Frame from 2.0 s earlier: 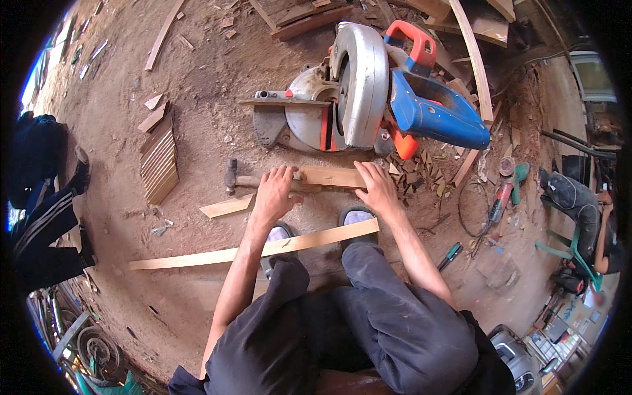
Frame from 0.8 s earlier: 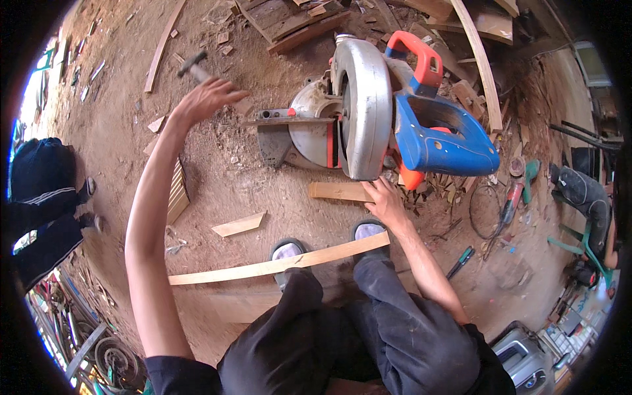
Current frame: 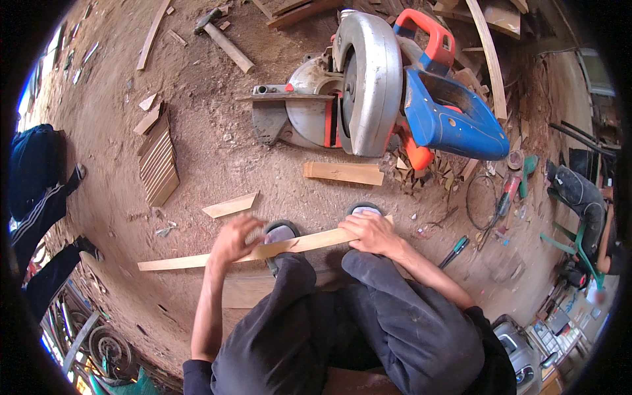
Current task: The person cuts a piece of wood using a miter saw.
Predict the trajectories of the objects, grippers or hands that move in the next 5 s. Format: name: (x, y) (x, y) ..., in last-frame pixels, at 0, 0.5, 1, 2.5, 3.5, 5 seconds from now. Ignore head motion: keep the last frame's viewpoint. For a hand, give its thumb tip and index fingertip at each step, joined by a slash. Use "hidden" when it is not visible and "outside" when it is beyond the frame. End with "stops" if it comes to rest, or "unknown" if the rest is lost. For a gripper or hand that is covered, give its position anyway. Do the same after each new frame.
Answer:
long pale wood strip: (269, 250) (303, 198) (277, 124) (235, 113) stops
miter saw with blue handle: (378, 91) (378, 91) (378, 91) (382, 87) (373, 112) (367, 117)
left hand: (263, 237)/(263, 218) (298, 206)/(304, 182) (256, 135)/(264, 112) (302, 124)/(312, 116) stops
right hand: (352, 243)/(342, 225) (443, 188)/(449, 170) (405, 139)/(414, 120) (421, 165)/(451, 111) (401, 184)/(407, 170) (394, 190)/(393, 175)

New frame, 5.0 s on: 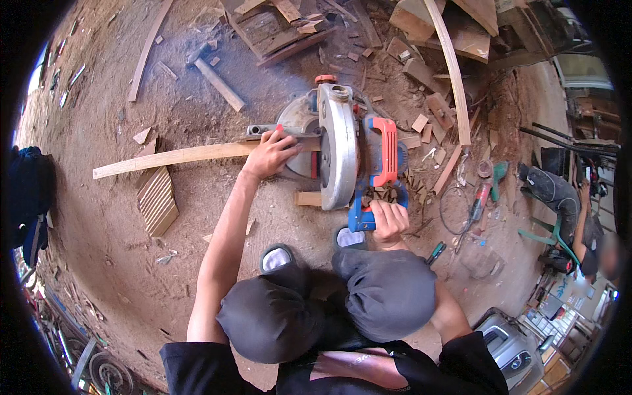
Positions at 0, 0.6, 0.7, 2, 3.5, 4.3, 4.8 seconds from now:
long pale wood strip: (232, 150) (225, 146) (223, 147) (211, 145) (230, 153) (233, 148) (233, 146)
miter saw with blue handle: (348, 150) (351, 147) (349, 147) (358, 135) (358, 135) (355, 143) (353, 147)
left hand: (292, 157)/(299, 150) (293, 156)/(302, 148) (292, 156)/(301, 149) (211, 157)/(199, 137) (277, 164)/(289, 149) (291, 154)/(297, 148) (294, 153)/(297, 148)
right hand: (373, 212)/(372, 200) (366, 212)/(370, 201) (367, 212)/(369, 200) (368, 157)/(369, 146) (467, 191)/(465, 176) (389, 206)/(397, 180) (377, 209)/(385, 195)

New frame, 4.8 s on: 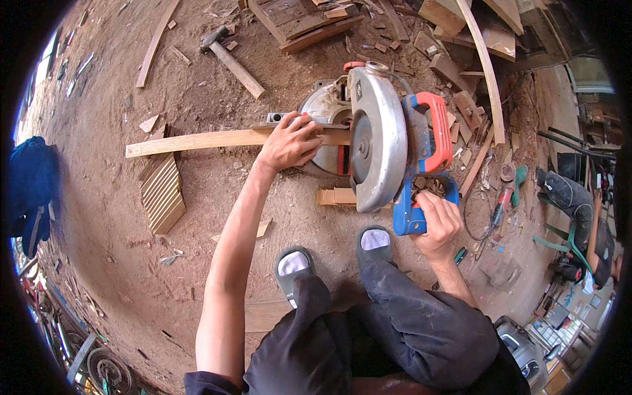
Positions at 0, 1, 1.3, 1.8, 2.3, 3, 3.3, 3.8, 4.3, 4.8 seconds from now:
long pale wood strip: (249, 137) (250, 137) (247, 137) (247, 140) (248, 140) (243, 137) (235, 137) (236, 132) (237, 138) (246, 142)
miter saw with blue handle: (385, 140) (383, 140) (380, 141) (378, 143) (380, 142) (380, 138) (399, 122) (400, 129) stops
short cut wood piece: hidden hidden hidden hidden hidden hidden hidden hidden (380, 166) (357, 194)
left hand: (316, 147)/(319, 141) (320, 146)/(319, 141) (319, 147)/(319, 142) (319, 148)/(319, 143) (322, 148)/(320, 144) (321, 145)/(319, 142) (320, 146)/(320, 139) (219, 148)/(213, 122) (212, 151)/(217, 129) (239, 153)/(243, 132)
right hand: (410, 210)/(420, 195) (407, 209)/(414, 196) (406, 211)/(411, 200) (405, 213)/(406, 201) (405, 213)/(406, 201) (402, 211)/(401, 199) (428, 197)/(453, 147) (421, 158)/(425, 144) (399, 175)/(401, 157) (371, 209)/(374, 183)

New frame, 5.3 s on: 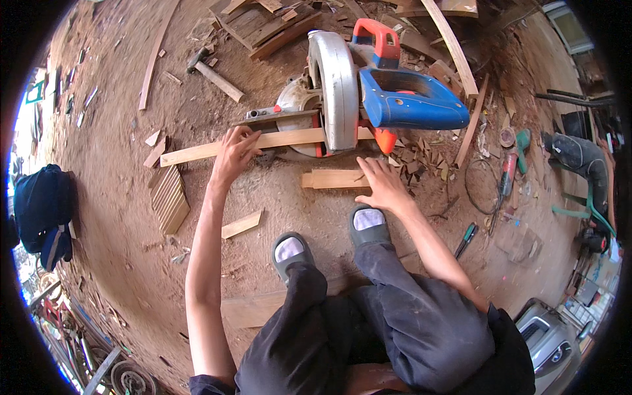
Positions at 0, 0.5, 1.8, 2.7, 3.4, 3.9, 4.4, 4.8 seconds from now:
long pale wood strip: (267, 140) (264, 135) (253, 135) (254, 133) (253, 136) (247, 133) (255, 129) (252, 133)
miter saw with blue handle: (346, 96) (344, 92) (353, 118) (353, 119) (351, 122) (349, 113) (351, 89) (351, 89)
left hand: (258, 151)/(259, 131) (298, 143)/(300, 124) (305, 136)/(305, 131) (304, 137)/(304, 132) (302, 140)/(303, 134) (304, 138)/(303, 131) (243, 145)/(238, 121) (218, 149)/(218, 130)
right hand: (360, 193)/(361, 165) (408, 155)/(432, 98) (384, 185)/(393, 165) (381, 184)/(391, 166) (384, 188)/(385, 172) (378, 186)/(386, 160) (455, 144)/(459, 134) (376, 133)/(376, 117)

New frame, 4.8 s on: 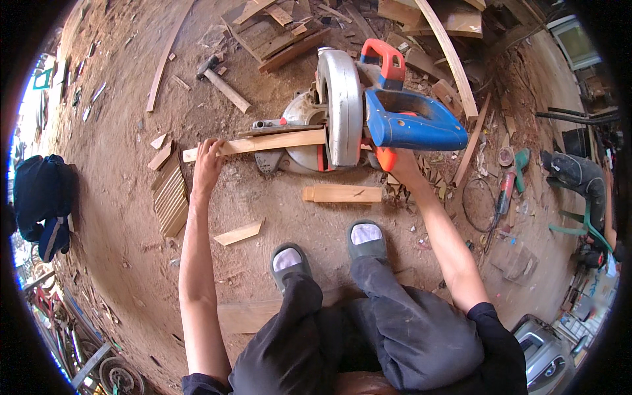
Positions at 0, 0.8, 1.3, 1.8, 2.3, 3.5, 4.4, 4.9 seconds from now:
long pale wood strip: (255, 144) (286, 148) (288, 142) (286, 141) (284, 142) (283, 143) (280, 143) (273, 143)
miter saw with blue handle: (352, 111) (352, 111) (353, 110) (355, 129) (353, 133) (354, 137) (350, 138) (344, 130)
short cut wood piece: (366, 147) (334, 191) stops
left hand: (221, 157)/(222, 139) (286, 157)/(284, 137) (311, 150)/(310, 145) (312, 150)/(311, 147) (310, 151)/(311, 146) stops
right hand: (376, 151)/(376, 135) (420, 196)/(427, 178) (391, 170)/(407, 129) (390, 195)/(397, 170) (385, 195)/(390, 181) (382, 202)/(386, 188) (376, 205)/(380, 190) (393, 190)/(388, 170)

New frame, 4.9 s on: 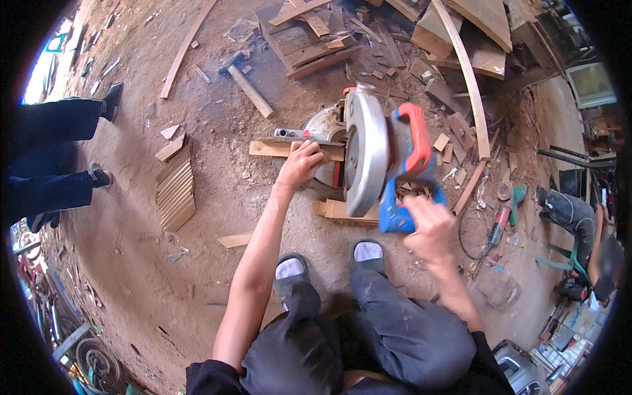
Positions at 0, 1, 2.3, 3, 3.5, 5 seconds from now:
long pale wood strip: (296, 150) (309, 151) (335, 153) stops
miter saw with blue handle: (373, 153) (384, 127) (387, 137) (386, 139) (383, 148) (378, 157)
left hand: (328, 163)/(329, 160) (287, 159)/(269, 145) (334, 162)/(331, 157) stops
right hand: (410, 217)/(410, 198) (404, 176)/(407, 161) (404, 198)/(435, 151) (419, 197)/(434, 169) (427, 206)/(429, 183) (404, 218)/(407, 207)

